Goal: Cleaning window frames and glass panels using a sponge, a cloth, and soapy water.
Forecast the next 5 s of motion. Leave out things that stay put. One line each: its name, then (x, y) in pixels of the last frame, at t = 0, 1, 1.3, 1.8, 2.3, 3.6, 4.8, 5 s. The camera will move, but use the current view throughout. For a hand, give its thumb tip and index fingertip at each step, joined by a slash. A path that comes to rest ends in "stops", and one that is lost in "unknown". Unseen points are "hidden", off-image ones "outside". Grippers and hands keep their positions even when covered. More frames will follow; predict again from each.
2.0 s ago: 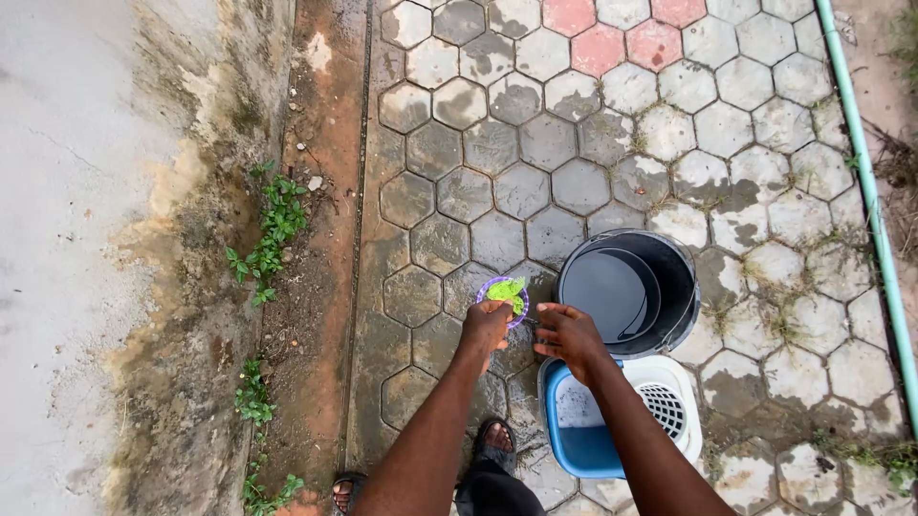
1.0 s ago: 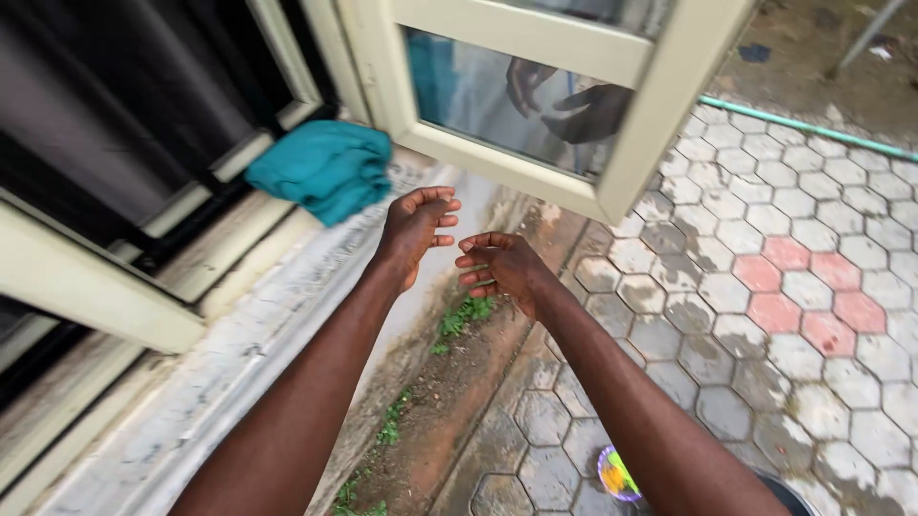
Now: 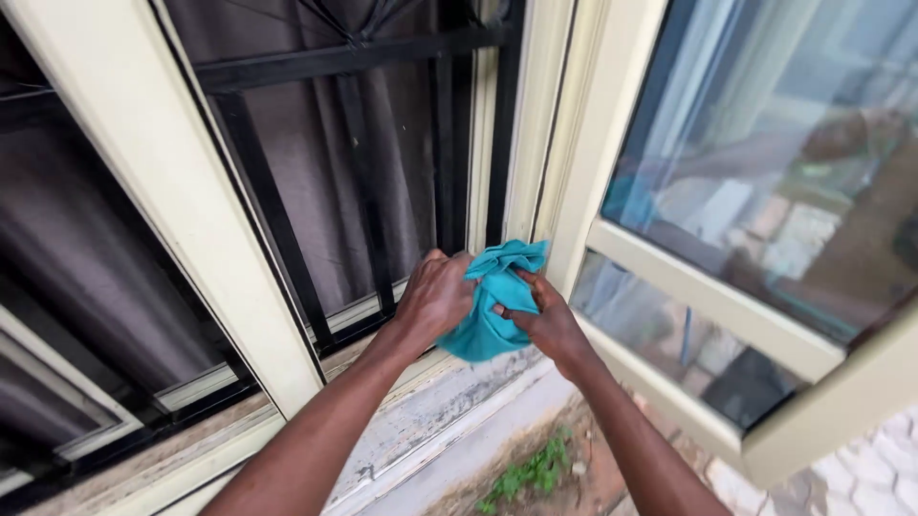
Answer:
teal cloth: (493, 301) hidden outside hidden hidden hidden (76, 468) (61, 457)
left hand: (473, 284)/(466, 277) outside outside unknown

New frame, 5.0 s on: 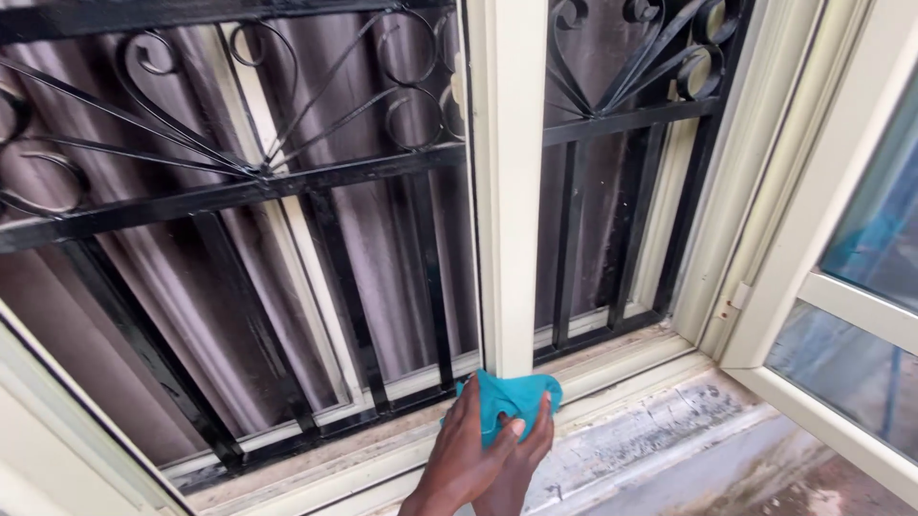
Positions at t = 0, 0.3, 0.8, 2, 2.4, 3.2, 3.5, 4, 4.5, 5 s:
teal cloth: (509, 404) (506, 433) (532, 459) hidden hidden outside outside outside outside outside
left hand: (524, 427)/(469, 372) (534, 466)/(474, 424) (506, 436)/(494, 457) unknown
right hand: (502, 421)/(549, 402) (523, 442)/(542, 416) (524, 494)/(535, 445) unknown

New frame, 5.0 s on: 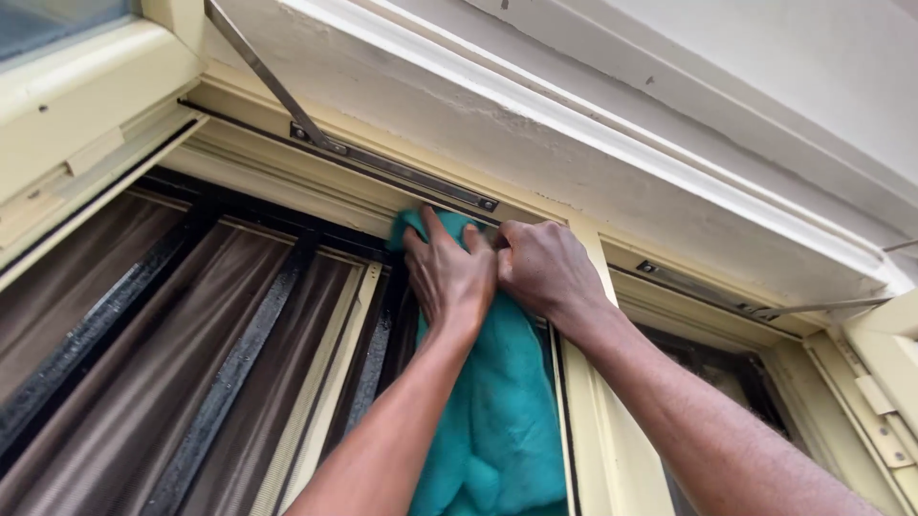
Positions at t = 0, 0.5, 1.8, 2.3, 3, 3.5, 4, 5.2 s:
teal cloth: (488, 373) (463, 347) (439, 391) (359, 320) (283, 325) (267, 298) (272, 293) (261, 305)
left hand: (467, 231)/(424, 211) (517, 305)/(519, 269) (454, 302)/(464, 257) (470, 263)/(451, 236) (402, 302)/(388, 239) (343, 247)/(341, 205) (256, 176)/(244, 156) (211, 215)/(195, 199)
right hand: (508, 253)/(501, 245) (533, 298)/(538, 296) (515, 313)/(516, 305) (493, 272)/(494, 264) (388, 254)/(396, 241) (371, 252)/(376, 225) (289, 184)/(300, 148) (288, 227)/(299, 198)

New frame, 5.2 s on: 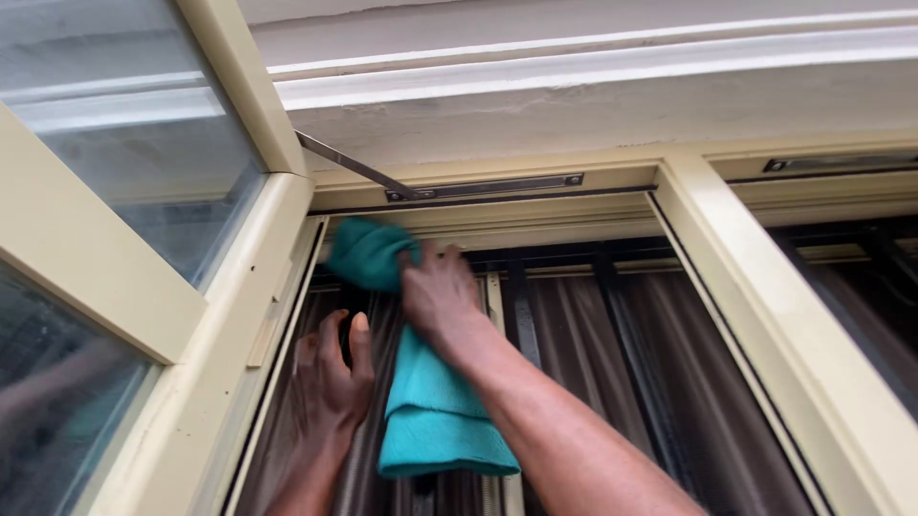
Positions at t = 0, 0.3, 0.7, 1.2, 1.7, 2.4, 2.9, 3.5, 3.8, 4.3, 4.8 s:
teal cloth: (423, 358) (476, 365) (583, 339) (588, 334) (634, 357) (561, 303) (570, 335) (592, 380) (640, 480) outside outside
left hand: (363, 315)/(343, 304) (428, 253)/(408, 271) (563, 288)/(540, 246) (571, 297)/(549, 264) (632, 357)/(583, 323) (521, 270)/(523, 276) (577, 320)/(551, 323) (615, 349)/(590, 367) (687, 479)/(629, 475) outside outside
right hand: (411, 288)/(406, 261) (471, 300)/(469, 273) (565, 280)/(592, 242) (579, 259)/(612, 267) (608, 286)/(634, 248) (559, 243)/(591, 254) (593, 305)/(608, 303) (641, 356)/(644, 356) (714, 478)/(710, 474) (728, 500)/(707, 507) outside

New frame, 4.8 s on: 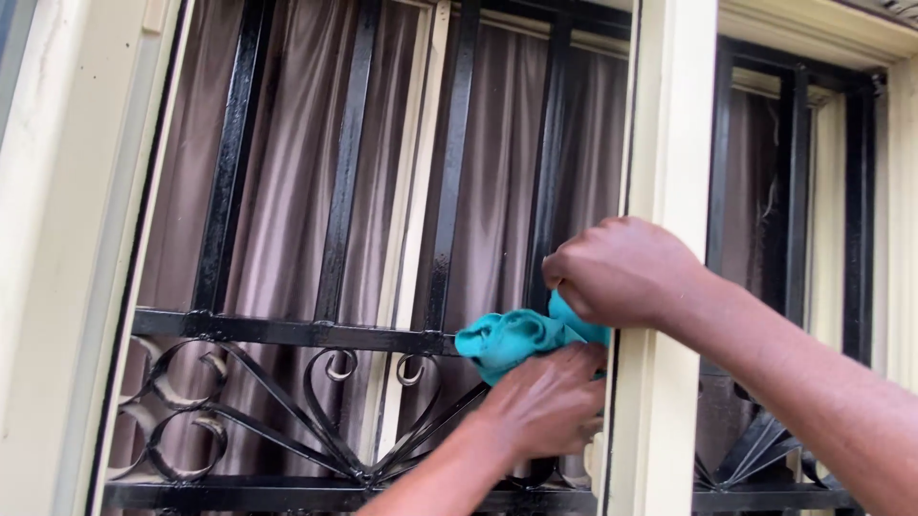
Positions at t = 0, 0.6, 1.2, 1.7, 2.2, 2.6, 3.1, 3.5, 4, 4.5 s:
teal cloth: (528, 334) (503, 349) (485, 257) (487, 135) (448, 79) (422, 35) (441, 129) (459, 122) (469, 19) (454, 144)
left hand: (593, 409)/(602, 376) (557, 385)/(547, 352) (505, 312)/(472, 287) (478, 187)/(409, 128) (473, 115)/(424, 92) (472, 70)/outside (481, 154)/(440, 63) (485, 141)/(432, 42) (490, 24)/outside (470, 182)/(415, 78)
right hand: (577, 283)/(565, 282) (579, 279)/(575, 279) (511, 244)/(509, 208) (511, 145)/(546, 107) (451, 42)/(487, 12) (480, 25)/(474, 9) (498, 118)/(494, 113) (502, 112)/(515, 90) (530, 55)/outside (499, 126)/(506, 112)

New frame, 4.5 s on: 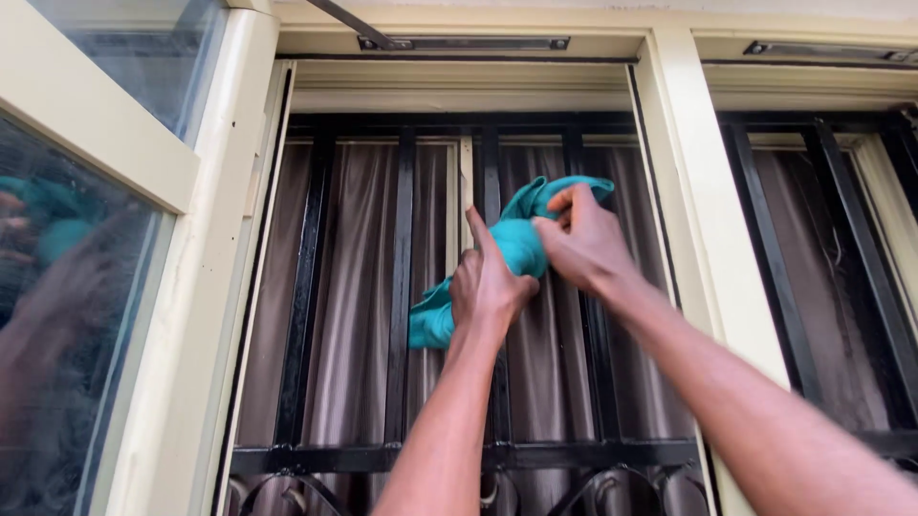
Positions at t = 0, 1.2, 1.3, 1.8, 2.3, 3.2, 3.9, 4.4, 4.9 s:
teal cloth: (505, 255) (600, 447) (586, 442) (409, 385) (372, 318) (387, 175) (424, 140) (525, 112) (518, 97)
left hand: (527, 288)/(459, 206) outside/(613, 452) (559, 514)/(575, 430) (384, 466)/(278, 426) (384, 362)/(313, 319) (412, 173)/(369, 114) (404, 108)/(376, 93) (575, 116)/(559, 62) (545, 141)/(563, 67)
right hand: (545, 231)/(549, 216) (640, 469)/(655, 438) (608, 452)/(639, 423) (404, 394)/(451, 370) (334, 302)/(399, 274) (406, 122)/(410, 117) (509, 161)/(509, 136) (581, 146)/(587, 144) (565, 147)/(561, 107)

